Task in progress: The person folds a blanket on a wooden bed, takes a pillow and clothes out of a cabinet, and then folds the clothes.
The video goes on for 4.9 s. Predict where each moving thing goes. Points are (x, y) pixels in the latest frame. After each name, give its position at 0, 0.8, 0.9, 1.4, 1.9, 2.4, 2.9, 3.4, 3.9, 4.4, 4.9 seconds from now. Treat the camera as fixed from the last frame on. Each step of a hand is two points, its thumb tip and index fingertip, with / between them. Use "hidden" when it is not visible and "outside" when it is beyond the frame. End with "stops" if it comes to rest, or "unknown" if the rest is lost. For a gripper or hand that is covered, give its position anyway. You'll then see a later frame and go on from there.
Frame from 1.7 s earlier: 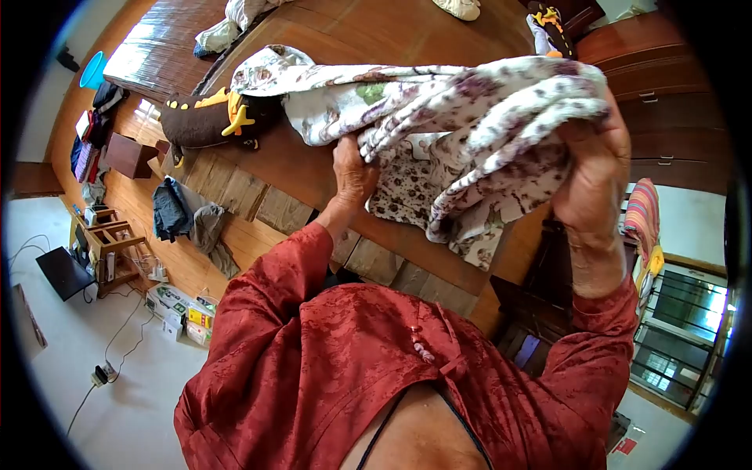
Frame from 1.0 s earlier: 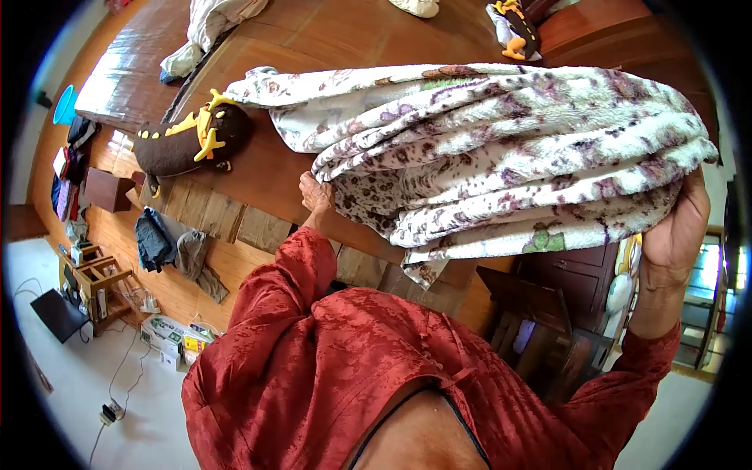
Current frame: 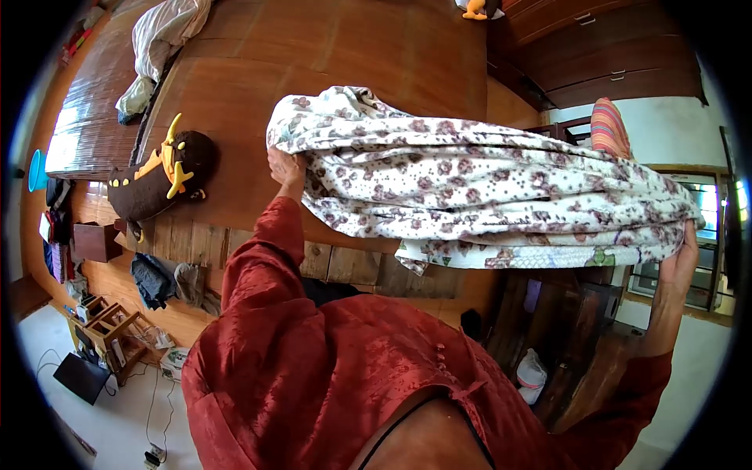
white floral blanket: (464, 188) (452, 182) (454, 182) (462, 155) (502, 249) (364, 234) (462, 95) (635, 52) (388, 156) (367, 179) (460, 159)
left hand: (293, 154)/(277, 148) (292, 177)/(287, 177) (274, 170)/(272, 172) unknown
right hand: (686, 218)/(679, 203) (671, 231)/(664, 218) (660, 235)/(655, 223) (664, 195)/(661, 186) (642, 180)/(636, 169) (500, 320)/(500, 321) (634, 134)/(639, 137) (686, 194)/(687, 189) (485, 290)/(486, 281) (454, 333)/(455, 322) (598, 159)/(604, 154)

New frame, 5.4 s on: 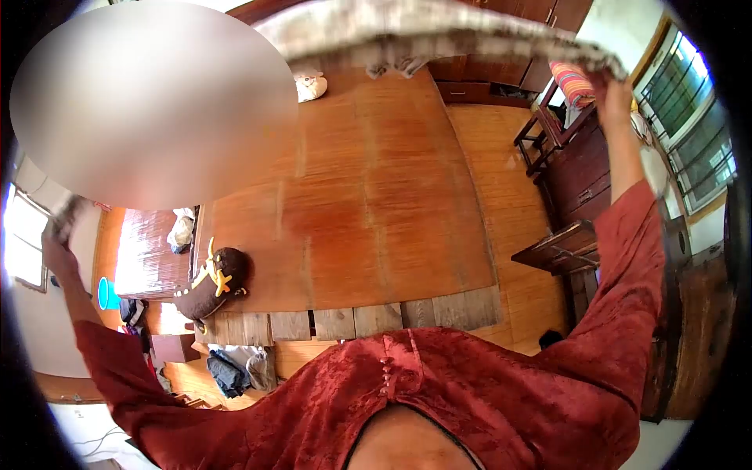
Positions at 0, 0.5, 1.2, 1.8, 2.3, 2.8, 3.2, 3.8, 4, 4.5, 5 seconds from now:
white floral blanket: (405, 33) (360, 222) (343, 243) (263, 269) (281, 262) (275, 272) (283, 277) (298, 291) (298, 291) (303, 281) (306, 283)
left hand: (52, 225)/(54, 215) (255, 334)/(254, 333) (261, 365)/(263, 357) (268, 384)/(264, 380) (279, 386)/(277, 378) (268, 375)/(265, 366) (261, 363)/(262, 359) (251, 352)/(256, 349) (250, 350)/(254, 348) (261, 386)/(260, 382) (272, 406)/(273, 395)
right hand: (605, 63)/(604, 53) (496, 269)/(493, 258) (505, 269)/(499, 264) (235, 324)/(244, 324) (270, 361)/(265, 361) (261, 369)/(257, 366) (269, 367)/(263, 355) (355, 364)/(368, 342) (363, 361)/(367, 343) (389, 368)/(391, 354) (390, 384)/(394, 378)

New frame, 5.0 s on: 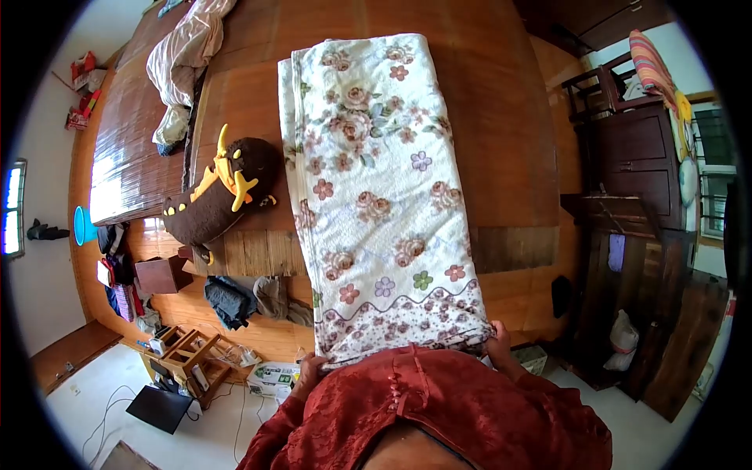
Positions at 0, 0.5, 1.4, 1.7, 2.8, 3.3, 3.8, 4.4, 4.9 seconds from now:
white floral blanket: (378, 194) (380, 130) (369, 114) (368, 110) (386, 157) (388, 155) (393, 137) (388, 149) (387, 147)
left hand: (329, 366)/(326, 351) (230, 148)/(252, 145) (303, 172)/(288, 181) (297, 170)/(298, 173) (324, 177)/(315, 178) (323, 154)/(309, 154) (304, 99)/(301, 98) (364, 114)/(340, 93) (418, 149)/(395, 123)
right hand: (484, 333)/(486, 324) (522, 119)/(520, 120) (445, 155)/(458, 141) (448, 148)/(445, 142) (462, 157)/(464, 153) (452, 122)/(458, 118) (449, 69)/(447, 64) (421, 103)/(420, 83) (419, 104)/(419, 84)

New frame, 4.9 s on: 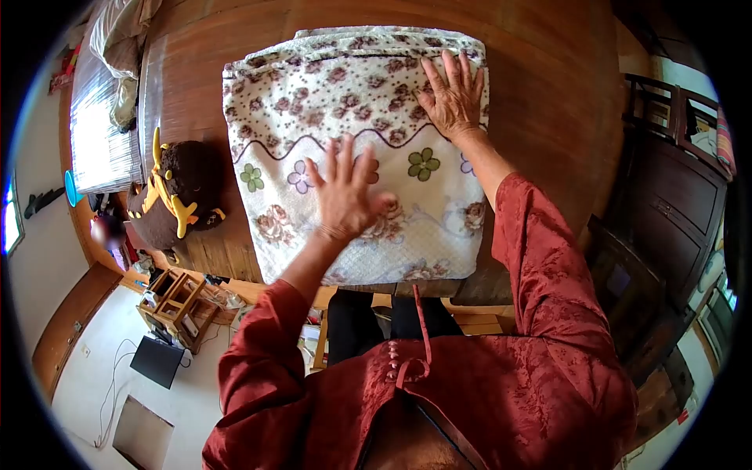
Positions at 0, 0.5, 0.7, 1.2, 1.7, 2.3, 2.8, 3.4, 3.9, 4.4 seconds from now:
white floral blanket: (358, 159) (358, 159) (358, 159) (360, 164) (359, 165) (371, 263) (363, 209) (392, 187) stops
left hand: (394, 190)/(365, 142) (401, 196)/(379, 150) (391, 202)/(372, 153) (264, 190)/(254, 183) (281, 252)/(276, 233) (281, 346)/(286, 318) (222, 206)/(242, 214) (364, 229)/(343, 177) (366, 224)/(344, 176) (357, 212)/(339, 173)
right hand: (421, 93)/(425, 62) (420, 200)/(418, 170) (423, 196)/(419, 168) (459, 189)/(480, 171) (464, 249)/(469, 228) (468, 338)/(463, 318) (492, 183)/(486, 192) (427, 204)/(448, 170) (424, 204)/(451, 171) (430, 384)/(432, 317)

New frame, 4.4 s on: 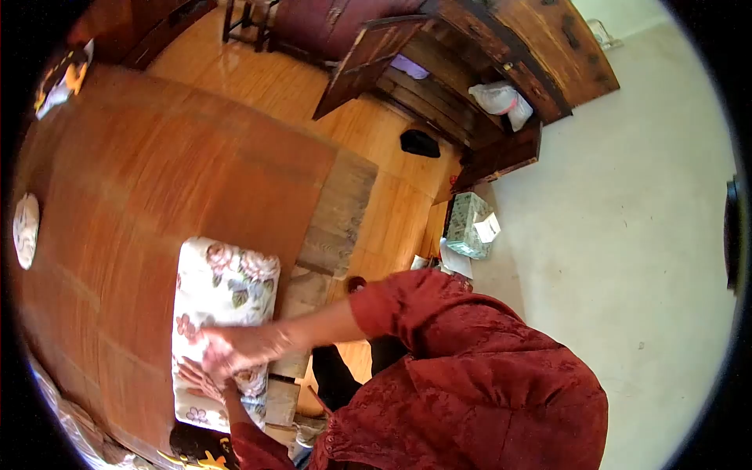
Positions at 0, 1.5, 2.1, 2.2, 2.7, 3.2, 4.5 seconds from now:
grey pillow with pink insert: (501, 102) (501, 102) (497, 101) (492, 103) (479, 107) (485, 120) (489, 146)
left hand: (211, 355)/(181, 359) (353, 220)/(342, 231) (395, 185)/(385, 196) (407, 183)/(396, 194) (435, 162)/(423, 169) (417, 137)/(405, 152) (493, 139)/(476, 142)
right hand: (213, 379)/(193, 355) (570, 89)/(563, 77) (501, 86)/(509, 98) (501, 82)/(510, 95) (498, 104)/(495, 103) (498, 120)/(489, 120) (493, 165)/(481, 162)

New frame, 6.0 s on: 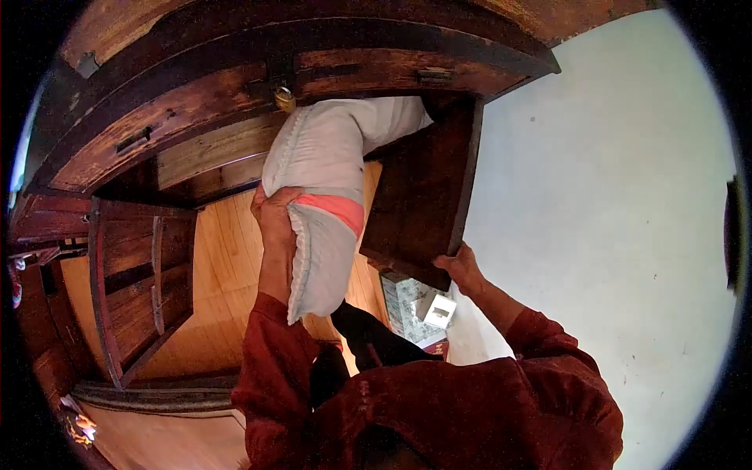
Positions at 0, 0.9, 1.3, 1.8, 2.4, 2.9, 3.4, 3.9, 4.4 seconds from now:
grey pillow with pink insert: (323, 176) (314, 162) (288, 172) (335, 173) (340, 193) (335, 202) (347, 205) (362, 223) (355, 204)
dark wooden cabinet door: (423, 200) (408, 160) (421, 185) (428, 192) (439, 184) stops
left hand: (297, 189)/(284, 167) (279, 161)/(284, 160) (236, 197)/(237, 186) (304, 199)/(299, 180) (296, 241)/(289, 221) (294, 267)/(293, 255) (303, 280)/(305, 269) (316, 293)/(318, 284) (328, 283)/(326, 272)
right hand: (436, 260)/(438, 240) (359, 203)/(359, 203) (417, 249)/(411, 240) (442, 265)/(438, 250) (401, 146)/(407, 147) (401, 120)/(404, 117) (411, 127)/(411, 125) (415, 143)/(415, 139) (393, 113)/(394, 108)

